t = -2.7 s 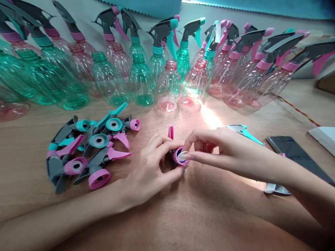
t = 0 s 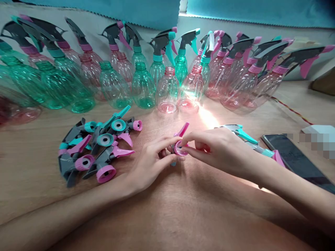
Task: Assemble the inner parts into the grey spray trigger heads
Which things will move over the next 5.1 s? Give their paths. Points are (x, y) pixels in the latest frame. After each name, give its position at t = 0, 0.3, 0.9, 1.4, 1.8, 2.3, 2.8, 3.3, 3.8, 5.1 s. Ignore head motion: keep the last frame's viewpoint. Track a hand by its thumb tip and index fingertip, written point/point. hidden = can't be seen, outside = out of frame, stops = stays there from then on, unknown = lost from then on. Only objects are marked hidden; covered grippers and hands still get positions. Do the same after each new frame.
grey spray head with pink collar and trigger: (177, 146) (173, 148) (108, 127) (96, 127) stops
white ring gasket: (181, 148) (178, 151) (112, 131) (98, 125) stops
grey spray head with teal collar and trigger: (233, 130) (233, 130) (233, 130) (233, 130) (227, 135) (193, 156) (182, 153) (176, 158) (175, 156) (176, 151)
left hand: (179, 156)/(187, 144) (174, 158)/(183, 146) (101, 144)/(112, 126) (144, 154)/(152, 142) (199, 159)/(203, 151) (201, 168)/(207, 151) (187, 161)/(189, 150) (183, 163)/(185, 152) (179, 159)/(181, 148) (178, 159)/(182, 156)
right hand: (186, 149)/(183, 146) (189, 157)/(182, 156) (183, 172)/(173, 166) (236, 149)/(230, 136) (225, 148)/(224, 135) (221, 158)/(216, 150) (201, 158)/(198, 157) (185, 166)/(193, 157) (176, 158)/(190, 161) (182, 151)/(183, 189)

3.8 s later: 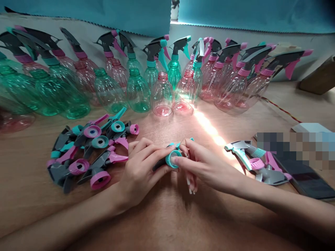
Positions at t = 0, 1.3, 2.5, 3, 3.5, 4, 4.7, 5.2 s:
left hand: (173, 161)/(175, 150) (173, 161)/(176, 158) (174, 162)/(173, 158) (173, 165)/(177, 162) (174, 162)/(176, 159) (175, 163)/(176, 157) stops
right hand: (170, 161)/(184, 163) (176, 154)/(177, 191) (174, 155)/(166, 172) (177, 155)/(170, 188) (176, 156)/(166, 170) (177, 155)/(168, 172) (176, 159)/(165, 184) (177, 152)/(169, 173)

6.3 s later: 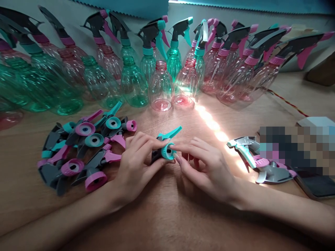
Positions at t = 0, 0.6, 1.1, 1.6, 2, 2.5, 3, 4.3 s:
grey spray head with teal collar and trigger: (164, 151) (166, 153) (167, 156) (169, 158) (166, 153) (166, 154) (165, 155) (167, 157)
white ring gasket: (169, 151) (172, 153) (172, 159) (175, 160) (174, 156) (171, 154) (171, 156) (173, 158)
left hand: (166, 155)/(168, 147) (168, 157)/(169, 152) (171, 162)/(173, 154) (172, 162)/(174, 154) (172, 161)/(171, 150) (172, 161)/(171, 150) (172, 161)/(172, 149) (173, 163)/(174, 150)
right hand: (180, 160)/(170, 151) (178, 165)/(172, 152) (176, 163)/(173, 159) (179, 157)/(180, 159) (184, 155)/(182, 160) (180, 160)/(177, 161) (182, 158)/(176, 153) (180, 162)/(173, 160)

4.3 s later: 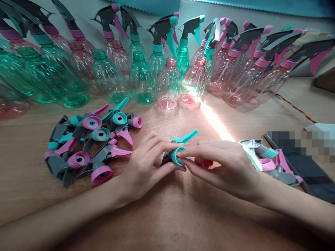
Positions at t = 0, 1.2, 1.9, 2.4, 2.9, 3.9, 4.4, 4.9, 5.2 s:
grey spray head with teal collar and trigger: (173, 154) (94, 152) (85, 157) stops
white ring gasket: (180, 156) (98, 153) (89, 154) stops
grey spray head with teal collar and trigger: (254, 148) (254, 148) (254, 153) (199, 159) (182, 160) (158, 171) (157, 164) stops
white ring gasket: hidden hidden hidden hidden hidden (167, 168) (168, 161) stops
grey spray head with pink collar and trigger: (279, 170) hidden (266, 170) (222, 181) (215, 162) (214, 146) stops
left hand: (180, 161)/(182, 148) (100, 172)/(101, 150) (241, 158)/(241, 150) (179, 161)/(185, 153) (191, 168)/(195, 148) (170, 171)/(171, 160) (166, 165)/(169, 159) (164, 163)/(168, 158) (163, 164)/(168, 160)
right hand: (188, 160)/(180, 158) (231, 169)/(227, 136) (245, 179)/(250, 143) (207, 198)/(199, 159) (204, 165)/(202, 143) (177, 174)/(178, 166) (173, 173)/(178, 163) (168, 172)/(177, 159) (174, 167)/(174, 159)

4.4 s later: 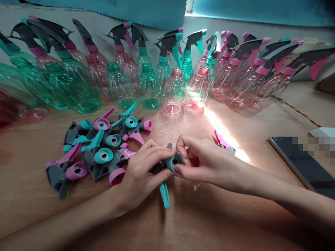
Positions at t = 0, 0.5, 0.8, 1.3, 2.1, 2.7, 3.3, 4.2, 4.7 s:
right hand: (182, 174)/(187, 164) (177, 173)/(186, 160) (182, 169)/(182, 161) (176, 173)/(178, 159) (174, 170)/(184, 161) (178, 170)/(182, 161) (184, 171)/(183, 162) (176, 164)/(173, 141) (180, 164)/(172, 160)

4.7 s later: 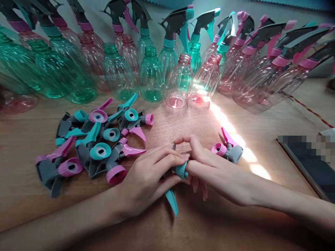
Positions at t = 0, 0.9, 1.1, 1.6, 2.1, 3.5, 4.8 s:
grey spray head with teal collar and trigger: (175, 170) (179, 175) (172, 165) (169, 158) (172, 161) stops
white ring gasket: hidden (188, 179) (185, 164) (187, 157) (179, 160) stops
left hand: (182, 172)/(186, 166) (184, 175)/(188, 170) (180, 170)/(183, 160) (176, 164)/(176, 151) (181, 167)/(179, 152) (181, 170)/(182, 152) (181, 170)/(180, 154)
right hand: (185, 164)/(175, 159) (189, 171)/(174, 160) (184, 161)/(176, 150) (188, 156)/(195, 174) (186, 163)/(195, 171) (190, 163)/(181, 157) (187, 164)/(183, 159)

